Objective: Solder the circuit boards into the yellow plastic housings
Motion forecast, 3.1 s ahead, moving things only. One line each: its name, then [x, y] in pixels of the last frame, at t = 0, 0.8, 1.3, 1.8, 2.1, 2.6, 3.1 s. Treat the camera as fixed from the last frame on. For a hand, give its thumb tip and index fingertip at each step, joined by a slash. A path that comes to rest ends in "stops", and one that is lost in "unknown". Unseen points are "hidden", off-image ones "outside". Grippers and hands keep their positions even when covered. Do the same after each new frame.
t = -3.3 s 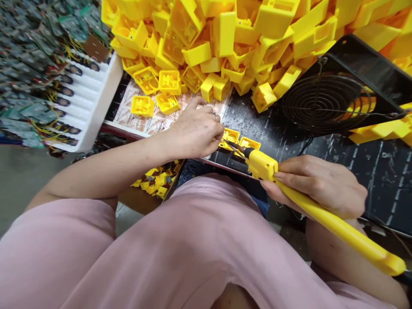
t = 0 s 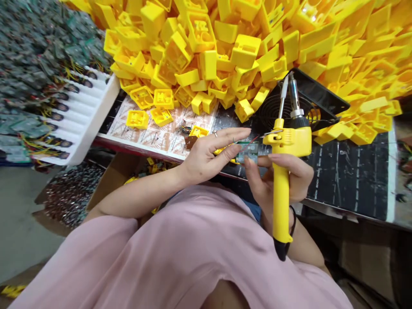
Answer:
yellow soldering gun: [282, 163] [274, 161] [268, 153] [298, 198] [277, 200] [278, 200] [288, 198]
yellow plastic housing: [235, 155] [234, 158] [230, 151] [228, 152] [229, 151] [230, 152] [227, 153]
circuit board with wired buzzer: [248, 152] [235, 147] hidden hidden hidden hidden hidden
left hand: [241, 151]/[259, 136] [222, 130]/[228, 139] [222, 143]/[218, 146] stops
right hand: [243, 159]/[265, 157] [236, 164]/[261, 153] [239, 161]/[245, 154] [277, 193]/[297, 174] [256, 193]/[268, 191] [255, 193]/[263, 197] [269, 194]/[276, 186]

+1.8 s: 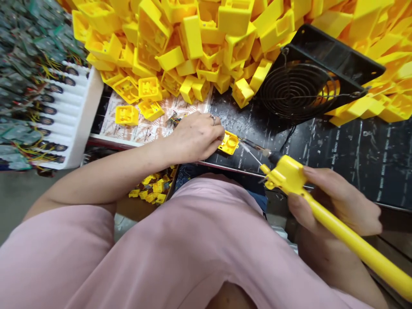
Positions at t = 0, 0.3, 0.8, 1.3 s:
yellow soldering gun: [306, 196] [281, 197] [281, 197] [294, 194]
right hand: [281, 189]/[304, 168] [257, 188]/[270, 188] [256, 189]/[264, 194] [272, 189]/[280, 181]

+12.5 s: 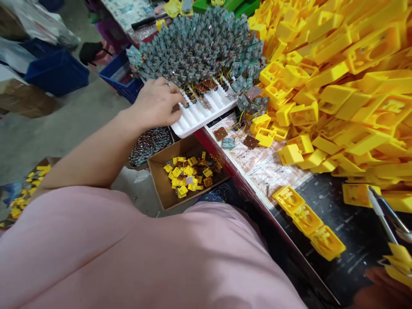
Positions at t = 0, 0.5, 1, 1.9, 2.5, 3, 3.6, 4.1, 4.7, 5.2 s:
yellow soldering gun: hidden hidden [376, 269] [324, 216] [328, 230] [384, 294] [298, 241] [333, 238] [276, 164] [300, 180]
circuit board with wired buzzer: hidden [158, 90] [254, 151] [262, 168] [262, 168] [261, 168] [260, 168] [261, 167] [258, 162] [259, 169]
left hand: [179, 112]/[182, 106] [177, 84]/[164, 80] [269, 152]/[263, 148] [257, 169]/[254, 170] [260, 173]/[254, 175] [256, 164]/[252, 165] [254, 165]/[253, 164] [259, 165]/[259, 164] [253, 161]/[254, 162] [253, 168]/[253, 168]

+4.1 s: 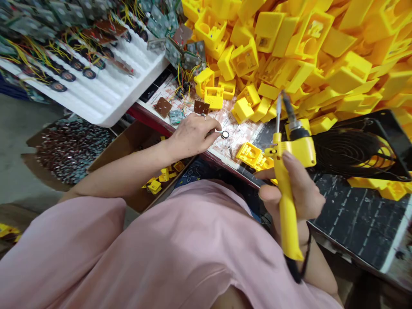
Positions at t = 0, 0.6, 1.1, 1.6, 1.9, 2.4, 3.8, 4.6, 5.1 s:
yellow soldering gun: [286, 176] [232, 126] [254, 134] [265, 193] [259, 190] [267, 197] [293, 185] [227, 127] [274, 163]
circuit board with wired buzzer: [220, 134] [216, 130] [219, 137] [218, 138] [219, 137] [219, 138] [218, 138] [211, 135] [217, 142]
left hand: [217, 133]/[217, 132] [210, 131]/[212, 131] [213, 138]/[213, 138] [211, 140]/[212, 140] [211, 140]/[212, 141] [212, 139]/[213, 139] [211, 136]/[214, 135] [206, 135]/[208, 137] [214, 143]/[212, 147]
right hand: [257, 177]/[274, 155] [228, 137]/[214, 125] [233, 146]/[229, 134] [250, 189]/[263, 176] [243, 185]/[250, 185] [252, 188]/[257, 187] [262, 189]/[285, 162] [223, 136]/[212, 128] [249, 166]/[247, 160]

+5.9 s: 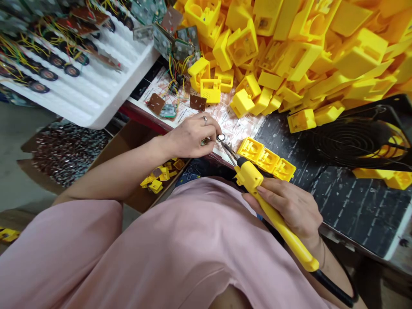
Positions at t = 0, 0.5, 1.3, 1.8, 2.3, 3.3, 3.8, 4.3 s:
yellow soldering gun: [263, 197] [268, 200] [261, 195] [282, 192] [282, 175] [281, 147] [281, 151] [283, 164]
circuit board with wired buzzer: [216, 138] [216, 138] [216, 138] [216, 138] [216, 138] [216, 138] [209, 144] [233, 161]
left hand: [213, 139]/[210, 143] [213, 139]/[211, 143] [213, 139]/[211, 143] [213, 139]/[213, 143] [213, 139]/[211, 143] [207, 148]/[211, 134] [217, 143]/[218, 138] [251, 143]/[229, 129]
right hand: [249, 192]/[255, 192] [254, 190]/[259, 192] [253, 190]/[252, 192] [268, 188]/[289, 175] unknown

